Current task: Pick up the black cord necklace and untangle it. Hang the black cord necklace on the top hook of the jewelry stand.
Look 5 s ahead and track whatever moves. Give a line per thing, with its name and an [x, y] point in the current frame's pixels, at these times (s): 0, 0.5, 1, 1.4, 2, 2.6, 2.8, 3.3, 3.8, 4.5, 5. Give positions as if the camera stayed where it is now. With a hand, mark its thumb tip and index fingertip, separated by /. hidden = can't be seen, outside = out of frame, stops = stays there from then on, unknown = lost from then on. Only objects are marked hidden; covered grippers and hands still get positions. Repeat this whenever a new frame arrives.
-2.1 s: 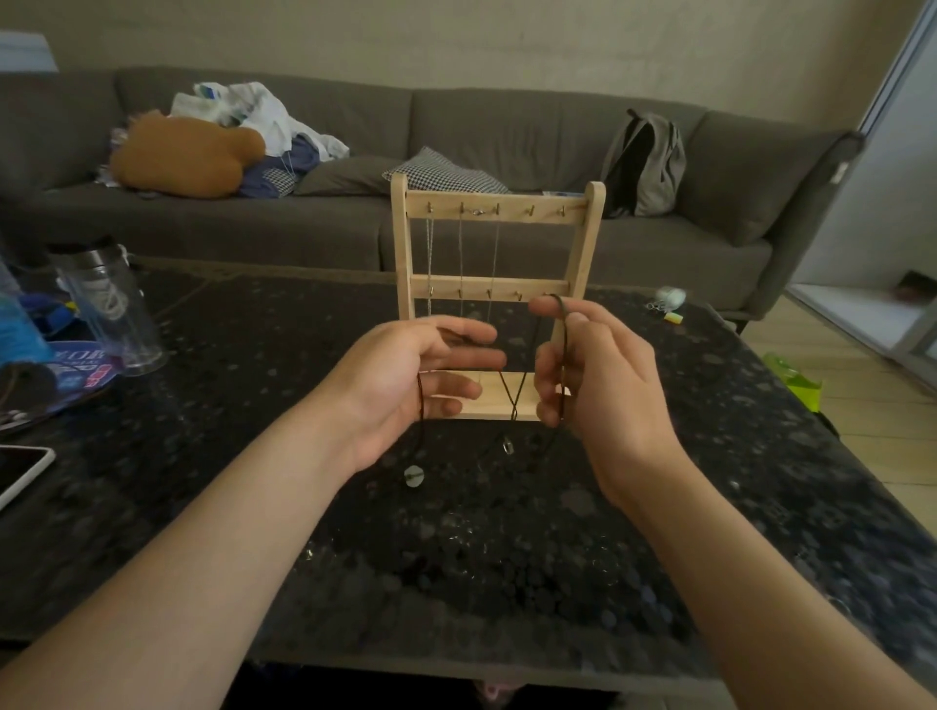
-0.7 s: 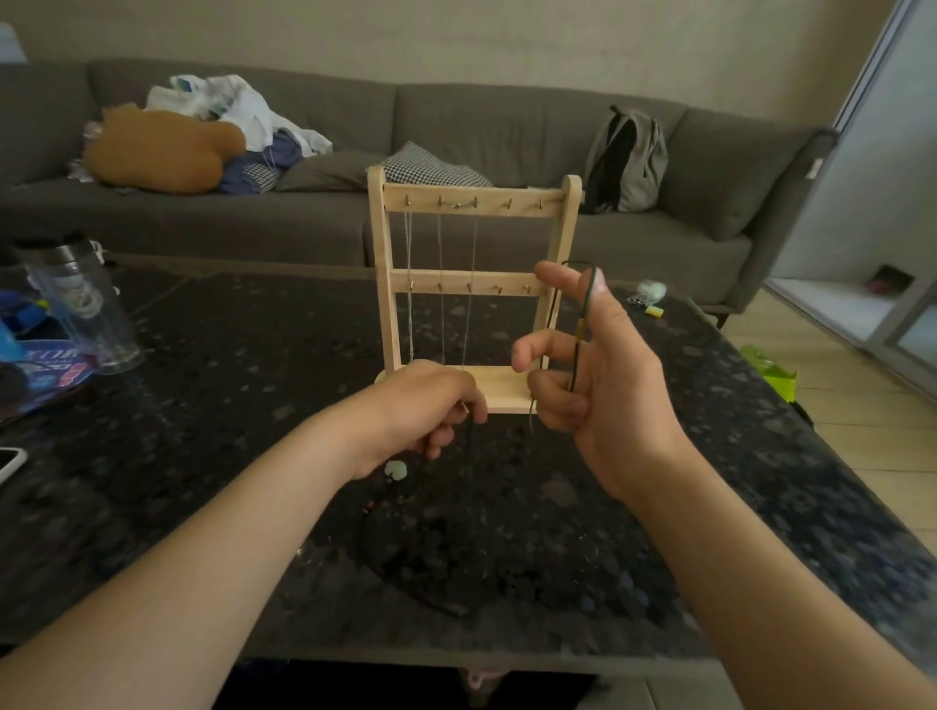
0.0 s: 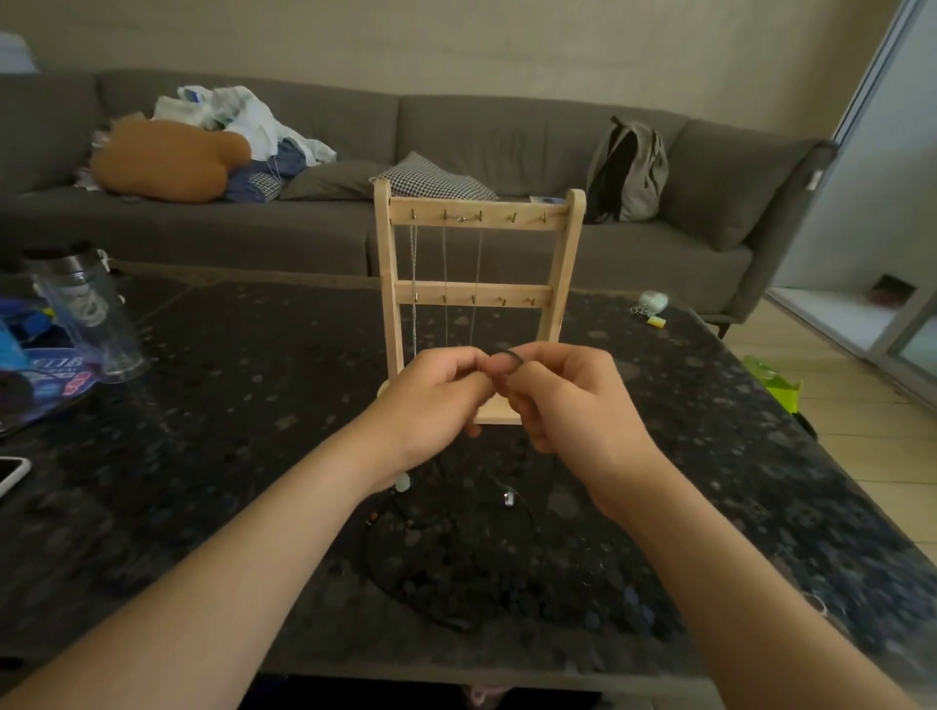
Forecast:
black cord necklace with small silver pendant: [498, 432] [451, 379] [482, 279] [497, 294] [501, 292] [504, 295] [501, 293] [492, 298] stops
black cord necklace with pale jade pendant: [403, 542] [403, 542] [403, 542] [403, 542] [403, 542] [403, 542] [403, 542] [403, 542] [403, 522] [438, 465] [427, 393]
left hand: [495, 374]/[514, 390] [468, 273]/[494, 297] [467, 206]/[468, 192] [485, 225]/[507, 216] [483, 277]/[504, 265] [487, 276]/[507, 268] [482, 274]/[500, 269] [460, 291]/[465, 307] [390, 497]/[421, 474] [440, 403]/[444, 415] [389, 423]/[396, 410]
right hand: [517, 376]/[488, 382] [536, 290]/[525, 292] [543, 201]/[538, 214] [532, 203]/[529, 213] [516, 269]/[512, 256] [518, 268]/[522, 253] [519, 263]/[524, 249] [527, 291]/[526, 280] [444, 462]/[446, 462] [435, 461]/[444, 475] [492, 343]/[483, 371]

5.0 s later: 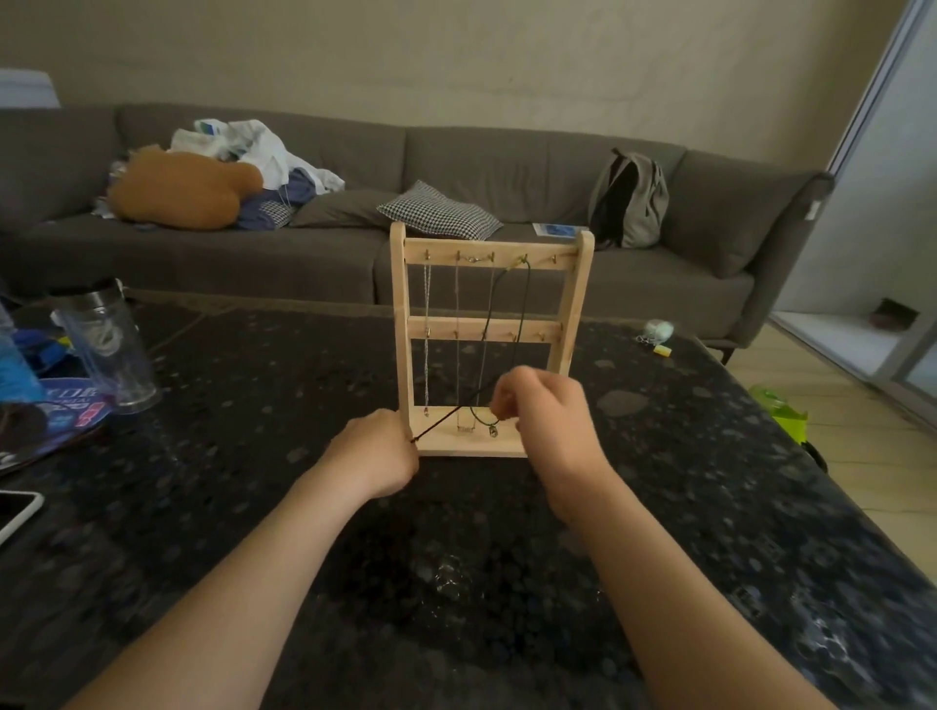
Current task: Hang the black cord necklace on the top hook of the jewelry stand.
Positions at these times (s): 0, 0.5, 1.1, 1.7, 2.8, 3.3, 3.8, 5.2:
black cord necklace with pale jade pendant: [436, 425] [466, 420] [460, 489] [462, 494] [453, 496] [448, 494] [446, 499] [446, 471]
left hand: [401, 457]/[407, 443] [428, 452]/[440, 464] [470, 325]/[466, 366] [503, 384]/[502, 373] [481, 349]/[500, 366] [494, 376]/[504, 383] [497, 385]/[496, 400] [447, 368]/[441, 386]
right hand: [506, 382]/[498, 410] [526, 338]/[505, 353] [523, 370]/[502, 375] [528, 362]/[511, 359] [516, 373]/[505, 363] [507, 383]/[499, 376] [500, 402]/[500, 399] [565, 375]/[564, 382]

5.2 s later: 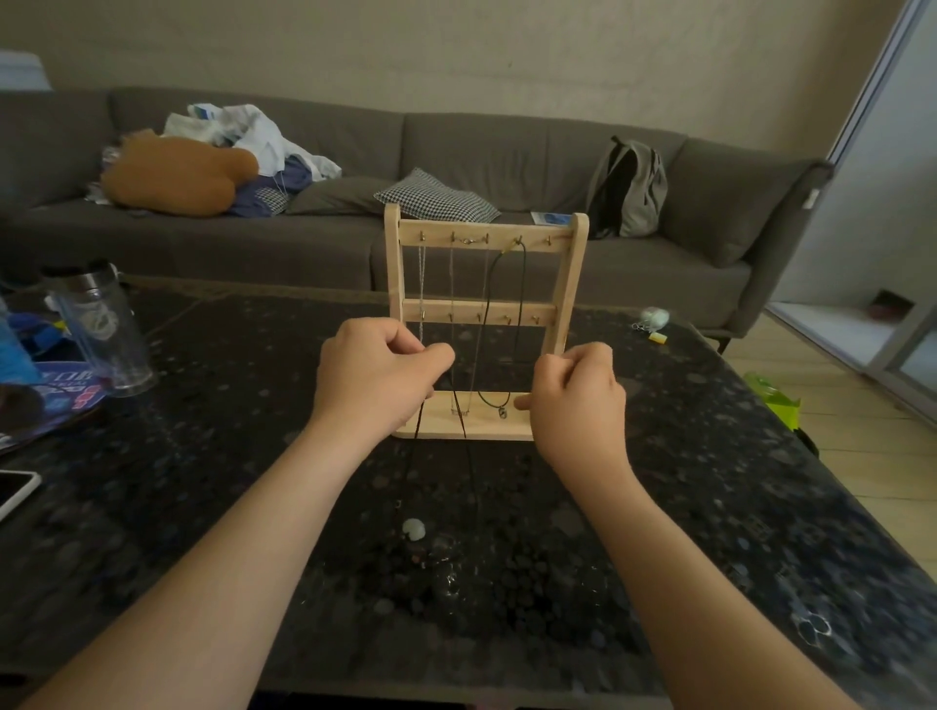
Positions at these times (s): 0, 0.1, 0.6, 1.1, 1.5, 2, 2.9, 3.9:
black cord necklace with pale jade pendant: [439, 451] [437, 451] [471, 429] [461, 428] [472, 435] [503, 422] [537, 340] [544, 328]
left hand: [440, 349]/[434, 367] [438, 349]/[434, 368] [362, 316]/[379, 328] [386, 297]/[410, 300] [385, 310]/[400, 307] [489, 338]/[514, 342] [511, 259]/[536, 260] [532, 304]/[549, 290]
right hand: [558, 356]/[556, 363] [568, 358]/[561, 368] [594, 396]/[585, 398] [520, 418]/[539, 405] [493, 382]/[483, 397] [512, 342]/[492, 368] [578, 274]/[569, 263] [562, 289]/[569, 267]

